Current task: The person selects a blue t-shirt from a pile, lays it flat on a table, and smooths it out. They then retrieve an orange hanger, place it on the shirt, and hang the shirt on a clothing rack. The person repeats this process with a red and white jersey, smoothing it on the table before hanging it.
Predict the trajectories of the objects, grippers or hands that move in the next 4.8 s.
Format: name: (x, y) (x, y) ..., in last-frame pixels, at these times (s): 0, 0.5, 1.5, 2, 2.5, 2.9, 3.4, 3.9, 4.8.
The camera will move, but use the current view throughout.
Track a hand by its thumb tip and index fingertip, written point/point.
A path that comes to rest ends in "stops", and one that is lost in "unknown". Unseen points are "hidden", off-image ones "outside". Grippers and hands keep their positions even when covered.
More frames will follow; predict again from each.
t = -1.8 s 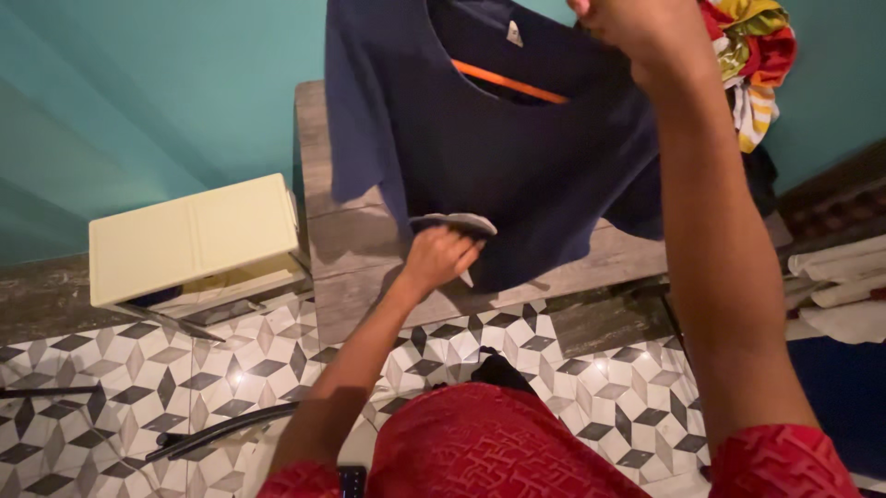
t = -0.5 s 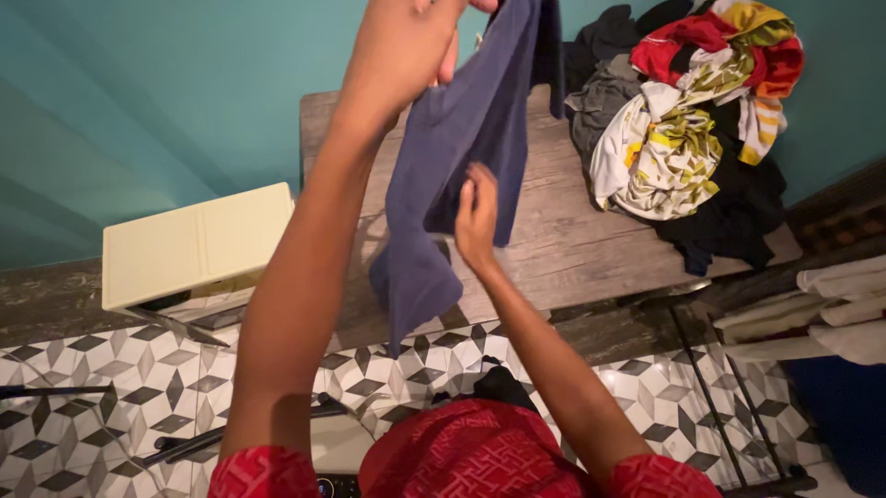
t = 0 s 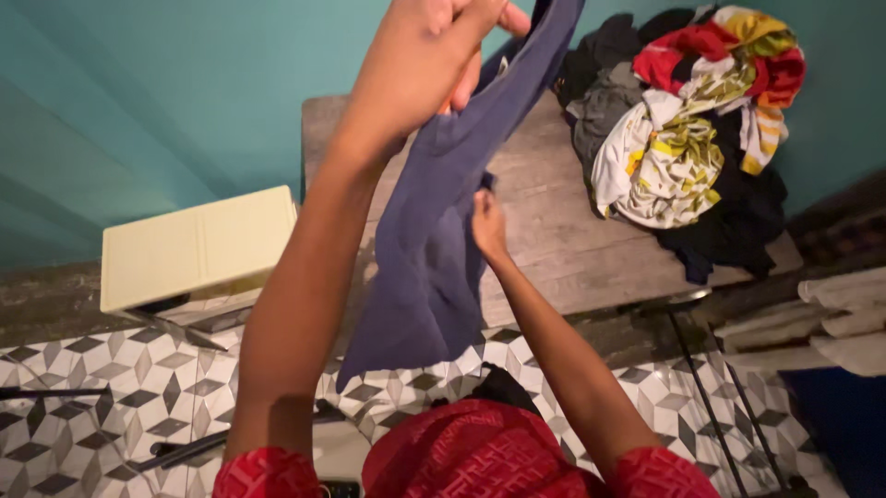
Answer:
navy blue t-shirt: (443, 208) (499, 188) (532, 262) (688, 427) outside outside outside outside outside
orange plastic hanger: hidden (544, 20) (606, 124) (819, 352) outside outside outside outside outside
left hand: outside/(517, 37) (539, 31)/(552, 75) (594, 149)/(615, 183) (793, 368)/(796, 402) outside outside outside outside outside
right hand: (477, 187)/(483, 181) (464, 237)/(466, 204) (574, 278)/(588, 262) (795, 429)/(835, 422) outside outside outside outside outside

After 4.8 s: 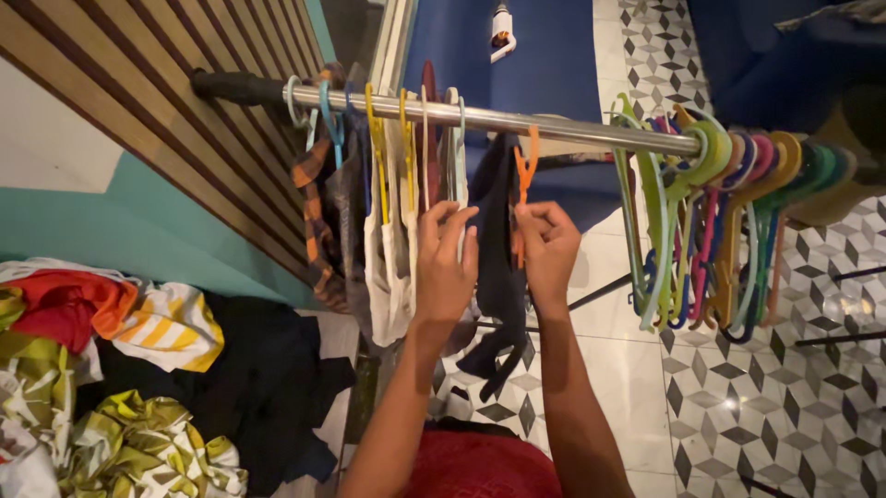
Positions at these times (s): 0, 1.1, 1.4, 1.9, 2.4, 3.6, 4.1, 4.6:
navy blue t-shirt: (498, 270) (490, 277) (470, 271) (443, 264) (453, 269) stops
orange plastic hanger: (523, 187) (492, 202) (476, 190) (448, 177) stops
left hand: (471, 231)/(473, 211) (532, 161)/(523, 92) (511, 146)/(490, 108) (483, 139)/(452, 106) (560, 151)/(551, 105) (443, 370)/(445, 358) (283, 439)/(288, 424) outside
right hand: (521, 211)/(518, 220) (477, 263)/(482, 241) (449, 270)/(458, 240) (419, 265)/(432, 230) (483, 267)/(487, 242) (477, 354)/(469, 348) (345, 404)/(335, 399) outside

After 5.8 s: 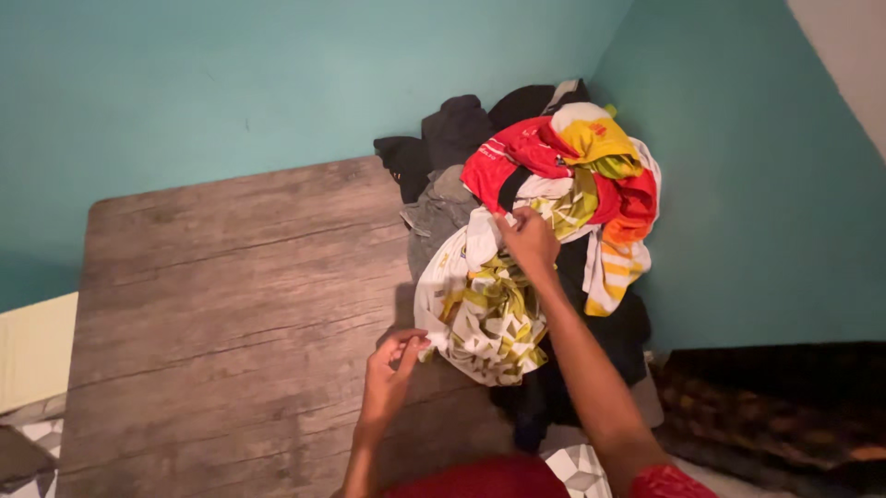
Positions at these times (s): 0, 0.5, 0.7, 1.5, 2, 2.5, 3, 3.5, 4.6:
red and white jersey: (515, 169) (520, 164) (530, 159) (526, 183) (493, 209) (479, 221) (432, 252) (364, 280) (235, 280)
left hand: (416, 341)/(423, 335) (482, 270)/(487, 265) (523, 236)/(515, 221) (468, 208)/(479, 200) (430, 212)/(428, 204) (378, 229)/(395, 232) (295, 250)/(325, 262) (221, 242)/(238, 239) outside
right hand: (498, 218)/(513, 220) (508, 245)/(514, 248) (515, 262)/(520, 258) (552, 190)/(562, 156) (538, 193)/(541, 172) (476, 280)/(480, 259) (505, 292)/(506, 282) (494, 275)/(498, 233) (408, 145)/(394, 136)

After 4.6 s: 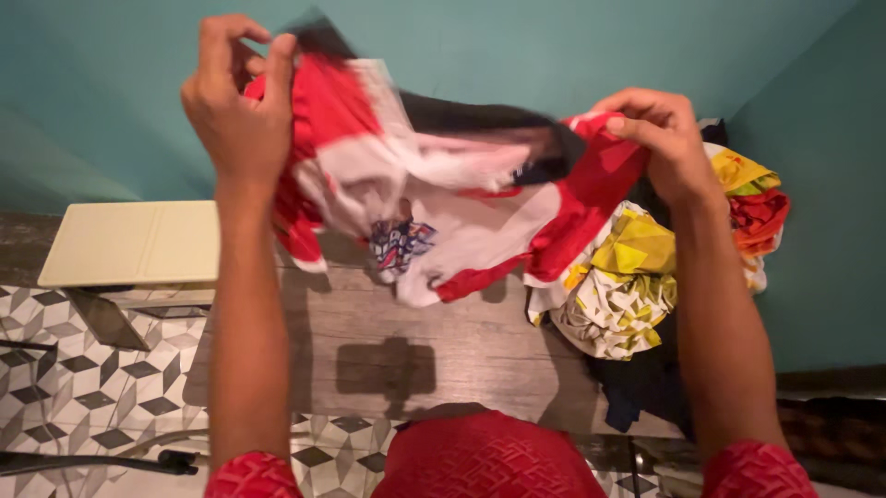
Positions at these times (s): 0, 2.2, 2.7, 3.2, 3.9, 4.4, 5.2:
red and white jersey: (436, 201) (447, 204) (563, 202) (448, 156) (399, 224) (422, 225) (459, 234)
left hand: (281, 49)/(254, 37) (278, 81)/(265, 67) (484, 226)/(478, 227) (477, 237)/(487, 239) (410, 313)/(416, 317) (377, 300)/(370, 276) (374, 230)/(375, 223)
right hand: (604, 127)/(593, 119) (681, 110)/(664, 104) (739, 28)/(735, 16) (332, 48)/(328, 31) (448, 306)/(449, 277) (478, 330)/(480, 329) (539, 271)/(539, 267)

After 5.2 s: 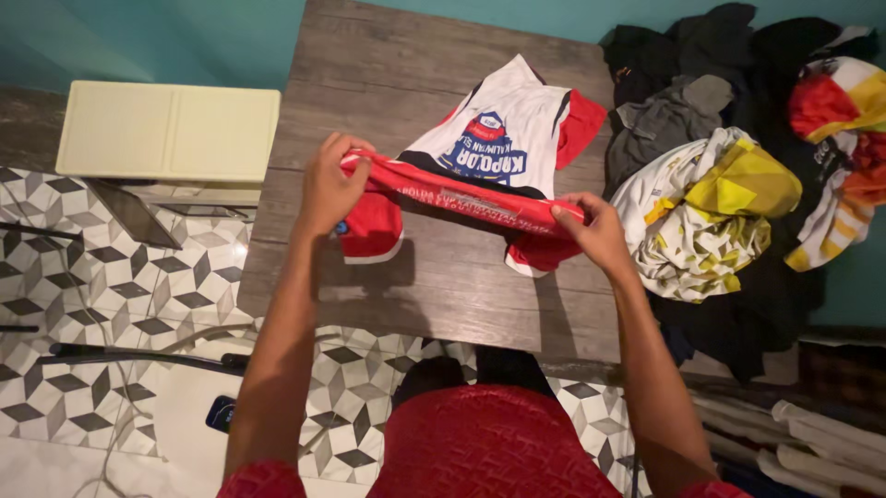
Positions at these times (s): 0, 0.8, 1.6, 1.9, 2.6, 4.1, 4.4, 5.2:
red and white jersey: (471, 166) (472, 183) (462, 185) (462, 195) (456, 180) outside outside (454, 140)
left hand: (365, 159)/(367, 150) (403, 263)/(390, 252) (384, 261)/(364, 255) (371, 272)/(361, 268) (223, 85)/(204, 87) unknown
right hand: (560, 213)/(560, 207) (500, 309)/(507, 306) (520, 263)/(521, 273) (520, 267)/(526, 270) (699, 203)/(677, 191) outside outside (563, 219)/(563, 213)

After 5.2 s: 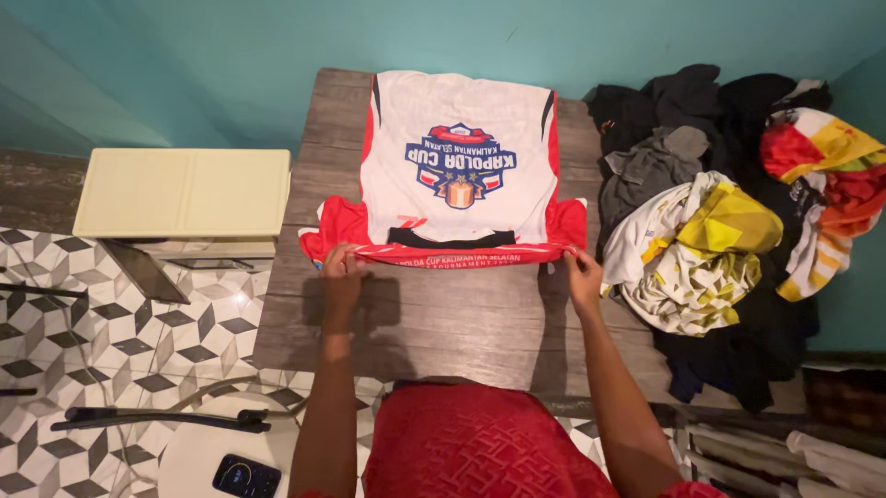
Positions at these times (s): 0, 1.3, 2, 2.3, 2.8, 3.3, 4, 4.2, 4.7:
red and white jersey: (457, 173) (466, 198) (457, 203) (461, 210) (468, 215) (475, 218) (473, 223) (469, 217) (465, 217)
left hand: (348, 251)/(353, 248) (394, 307)/(385, 295) (402, 334)/(407, 316) (396, 342)/(406, 330) (390, 280)/(382, 264) (387, 292)/(369, 264) (415, 292)/(389, 266) (431, 276)/(418, 245) (435, 237)/(422, 212)
right hand: (565, 244)/(564, 238) (538, 316)/(550, 306) (525, 326)/(526, 325) (530, 338)/(531, 335) (561, 296)/(586, 292) (575, 322)/(581, 302) (516, 287)/(536, 264) (503, 276)/(519, 250) (489, 238)/(505, 217)

